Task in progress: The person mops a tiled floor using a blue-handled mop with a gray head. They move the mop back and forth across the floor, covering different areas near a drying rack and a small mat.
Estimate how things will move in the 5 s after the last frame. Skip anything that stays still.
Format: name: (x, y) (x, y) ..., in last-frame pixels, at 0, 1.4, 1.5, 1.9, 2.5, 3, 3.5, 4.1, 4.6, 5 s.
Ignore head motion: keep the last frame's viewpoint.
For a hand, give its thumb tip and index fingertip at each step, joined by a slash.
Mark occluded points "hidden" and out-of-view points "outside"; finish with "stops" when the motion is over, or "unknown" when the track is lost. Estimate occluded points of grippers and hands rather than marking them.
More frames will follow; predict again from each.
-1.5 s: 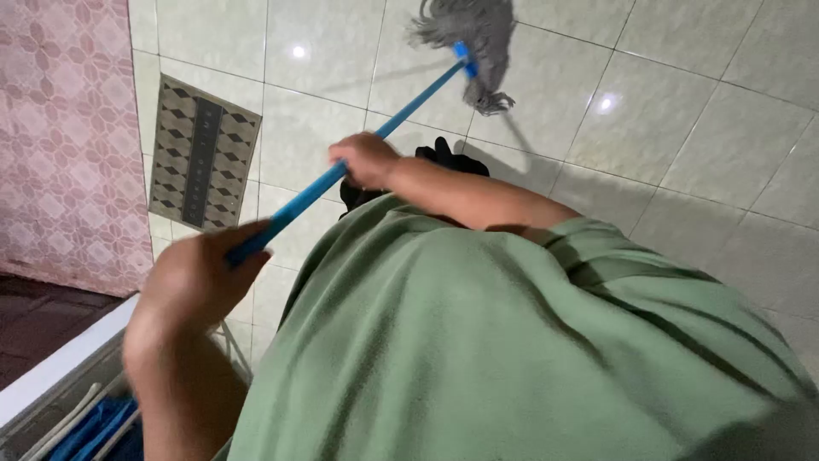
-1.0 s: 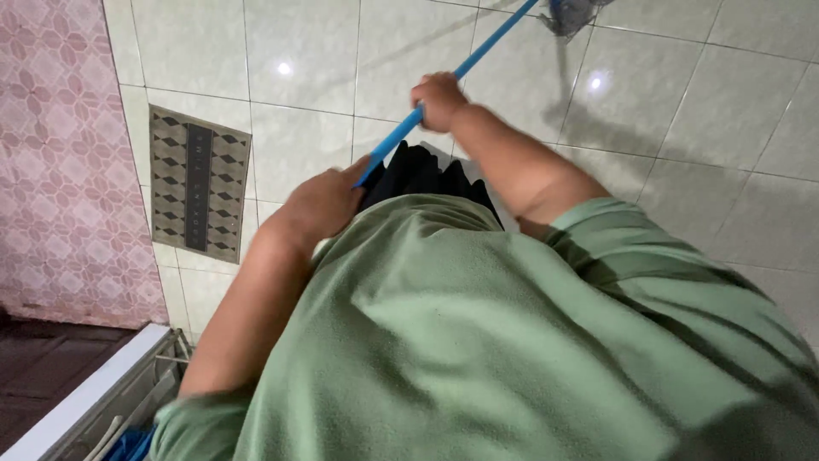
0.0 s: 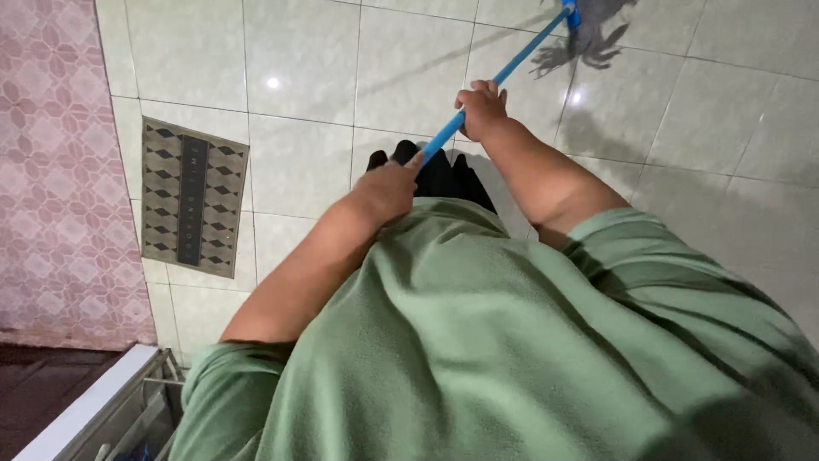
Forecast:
blue-handled mop with gray head: (522, 55) (344, 135) (345, 143) (416, 4) (346, 188) (363, 139) (314, 288) (282, 170) (340, 124) (358, 15)
left hand: (411, 186)/(421, 150) (273, 370)/(269, 332) (275, 359)/(270, 328) (394, 212)/(383, 180) (333, 410)/(323, 385) (379, 319)/(365, 291) outside (319, 333)/(307, 308) (286, 329)/(286, 295) (338, 163)/(329, 134)
right hand: (459, 128)/(459, 110) (335, 228)/(335, 233) (335, 227)/(336, 232) (418, 106)/(414, 107) (363, 276)/(363, 280) (383, 199)/(386, 198) (354, 362)/(355, 362) (325, 219)/(319, 211) (345, 206)/(337, 205) (356, 104)/(346, 84)

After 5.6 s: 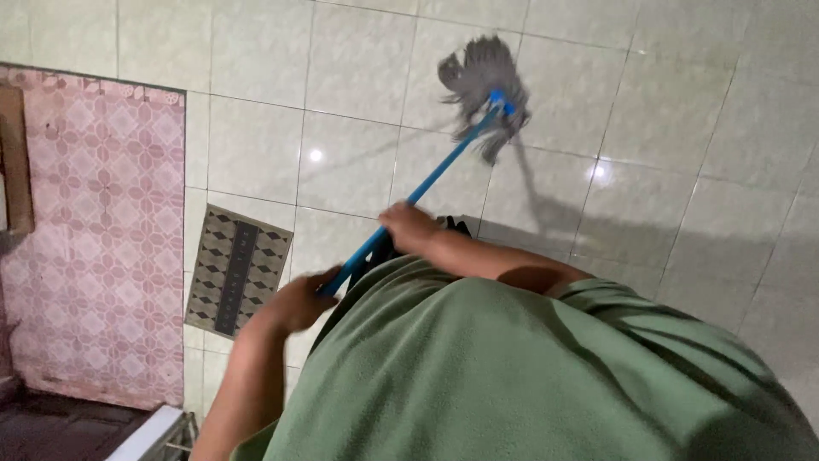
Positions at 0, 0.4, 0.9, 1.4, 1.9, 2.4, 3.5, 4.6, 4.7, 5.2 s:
blue-handled mop with gray head: (452, 156) (546, 102) (482, 150) (578, 118) (477, 162) (454, 171) (514, 195) (558, 200) (526, 191) (437, 193)
left hand: (333, 299)/(342, 267) (460, 199)/(467, 169) (344, 249)/(365, 220) (478, 210)/(489, 175) (359, 283)/(359, 259) (338, 316)/(337, 284) (378, 298)/(390, 277) (428, 274)/(438, 253) (387, 291)/(390, 267) (314, 349)/(313, 322)
right hand: (393, 230)/(384, 225) (493, 157)/(492, 152) (410, 210)/(402, 210) (515, 167)/(511, 168) (411, 223)/(405, 227) (398, 227)/(392, 231) (423, 234)/(425, 234) (455, 218)/(464, 222) (424, 228)/(431, 223) (375, 248)/(363, 253)

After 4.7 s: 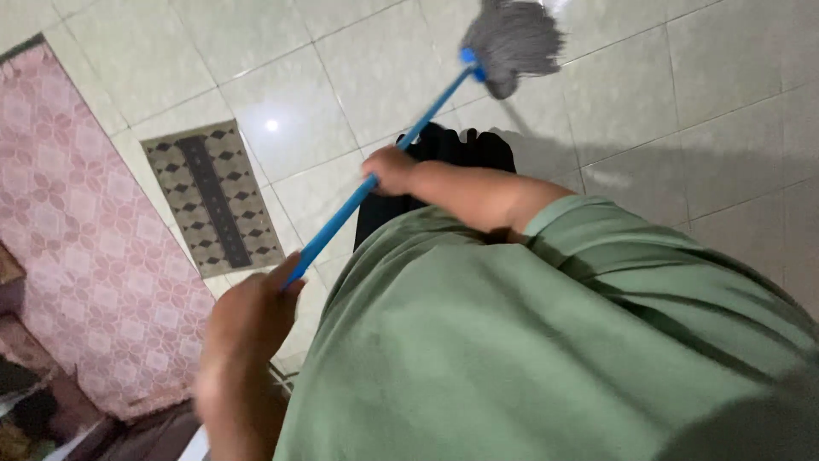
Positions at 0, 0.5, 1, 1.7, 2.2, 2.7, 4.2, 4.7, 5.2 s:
blue-handled mop with gray head: (434, 108) (341, 153) (400, 44) (476, 124) (424, 17) (446, 114) (288, 45) (391, 123) (278, 58)
left hand: (296, 285)/(298, 257) (256, 360)/(256, 333) (414, 171)/(416, 161) (546, 159)/(541, 151) (502, 75)/(500, 65) (578, 157)/(559, 159) (401, 70)/(400, 64) (534, 128)/(517, 131) (392, 71)/(392, 67)
right hand: (364, 187)/(370, 179) (325, 227)/(317, 236) (396, 154)/(404, 135) (642, 292)/(617, 288) (548, 194)/(545, 197) (717, 242)/(702, 251) (426, 150)/(430, 151) (599, 242)/(604, 249) (411, 148)/(419, 152)

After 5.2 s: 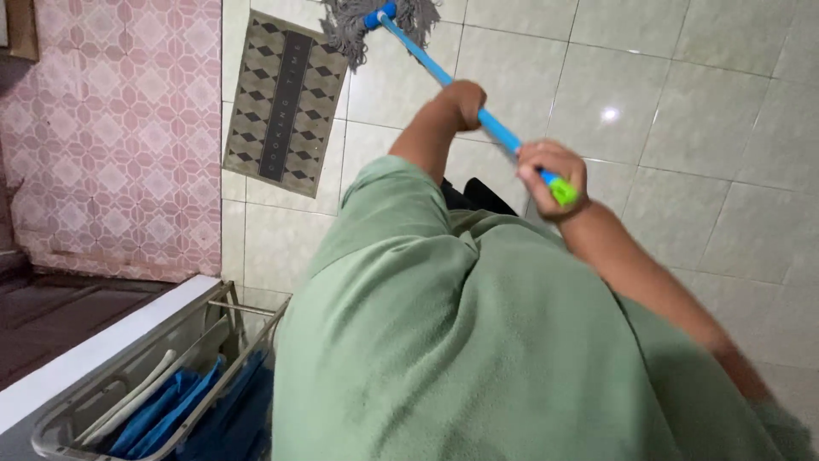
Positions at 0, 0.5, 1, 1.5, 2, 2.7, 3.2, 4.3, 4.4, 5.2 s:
blue-handled mop with gray head: (420, 55) (513, 168) (423, 150) (578, 201) (549, 153) (618, 158) (576, 145) (443, 22) (435, 15) (474, 82)
left hand: (476, 117)/(476, 115) (605, 233)/(590, 228) (496, 187)/(490, 191) (636, 283)/(628, 277) (588, 224)/(584, 219) (625, 231)/(629, 228) (643, 218)/(634, 216) (528, 67)/(515, 77) (513, 61)/(506, 70) (566, 133)/(559, 126)
right hand: (528, 167)/(527, 175) (742, 311)/(738, 333) (566, 256)/(554, 256) (745, 383)/(721, 381) (689, 313)/(685, 308) (706, 301)/(691, 301) (762, 296)/(755, 294) (569, 66)/(571, 84) (555, 52)/(558, 70) (649, 148)/(648, 162)

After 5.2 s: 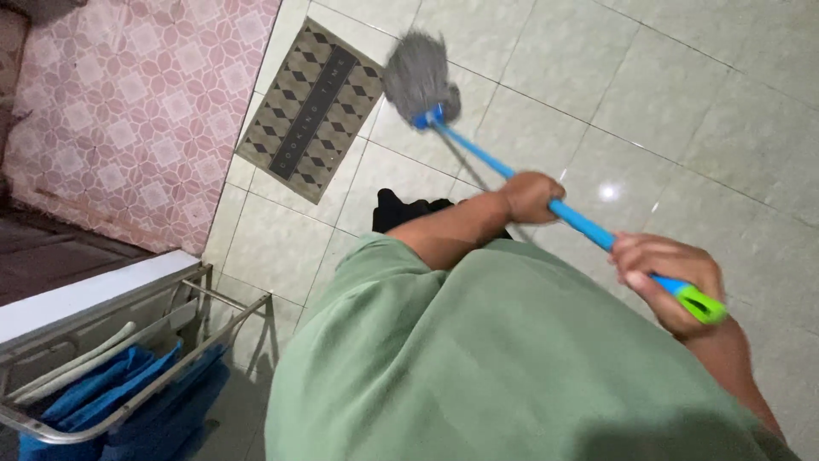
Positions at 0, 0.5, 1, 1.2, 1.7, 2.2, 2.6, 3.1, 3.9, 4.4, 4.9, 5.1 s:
blue-handled mop with gray head: (476, 151) (427, 143) (466, 216) (473, 245) (436, 189) (354, 291) (329, 249) (397, 304) (427, 310) (351, 260) (457, 293) (487, 307)
left hand: (556, 216)/(551, 207) (492, 189)/(490, 183) (549, 266)/(544, 256) (567, 285)/(559, 285) (507, 194)/(496, 199) (453, 273)/(453, 266) (427, 239)/(427, 235) (511, 297)/(505, 290) (529, 311)/(529, 312) (437, 263)/(436, 266) (546, 327)/(544, 328) (574, 352)/(565, 351)
right hand: (624, 275)/(621, 285) (528, 269)/(530, 267) (614, 366)/(615, 366) (652, 416)/(657, 421) (497, 311)/(519, 313) (476, 399)/(497, 399) (455, 341)/(470, 339) (561, 413)/(565, 406) outside (462, 382)/(478, 383) outside outside

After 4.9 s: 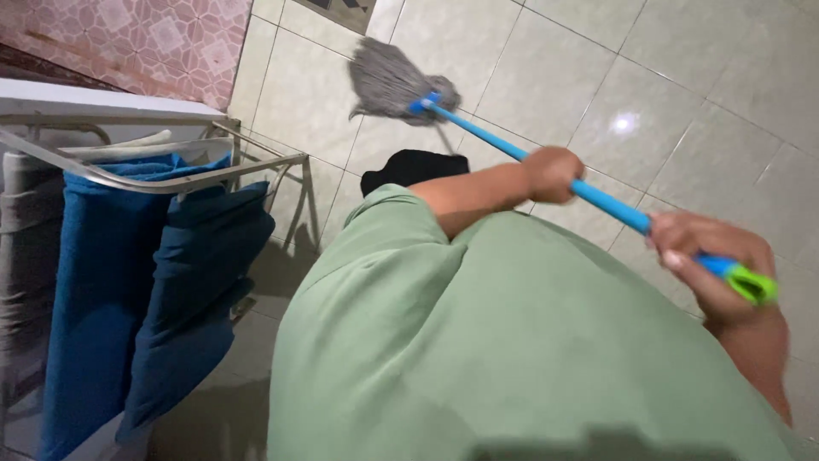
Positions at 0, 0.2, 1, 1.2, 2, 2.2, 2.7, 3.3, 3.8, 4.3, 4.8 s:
blue-handled mop with gray head: (480, 132) (512, 144) (511, 39) (528, 99) (519, 3) (482, 44) outside (525, 16) (519, 57) (509, 67) (540, 61)
left hand: (563, 189)/(561, 190) (591, 212)/(582, 210) (546, 125)/(542, 117) (582, 166)/(558, 163) (500, 75)/(505, 51) (414, 103)/(416, 78) (384, 66)/(379, 46) (347, 158)/(354, 121) (396, 114)/(382, 106) (377, 152)/(373, 130) (425, 139)/(429, 115)
right hand: (661, 255)/(670, 273) (671, 291)/(681, 303) (582, 180)/(590, 188) (606, 240)/(619, 239) (444, 104)/(459, 105) (381, 152)/(391, 148) (370, 92)/(377, 74) (414, 99)/(406, 88) (417, 98)/(422, 92) (401, 122)/(400, 119) (447, 105)/(439, 96)

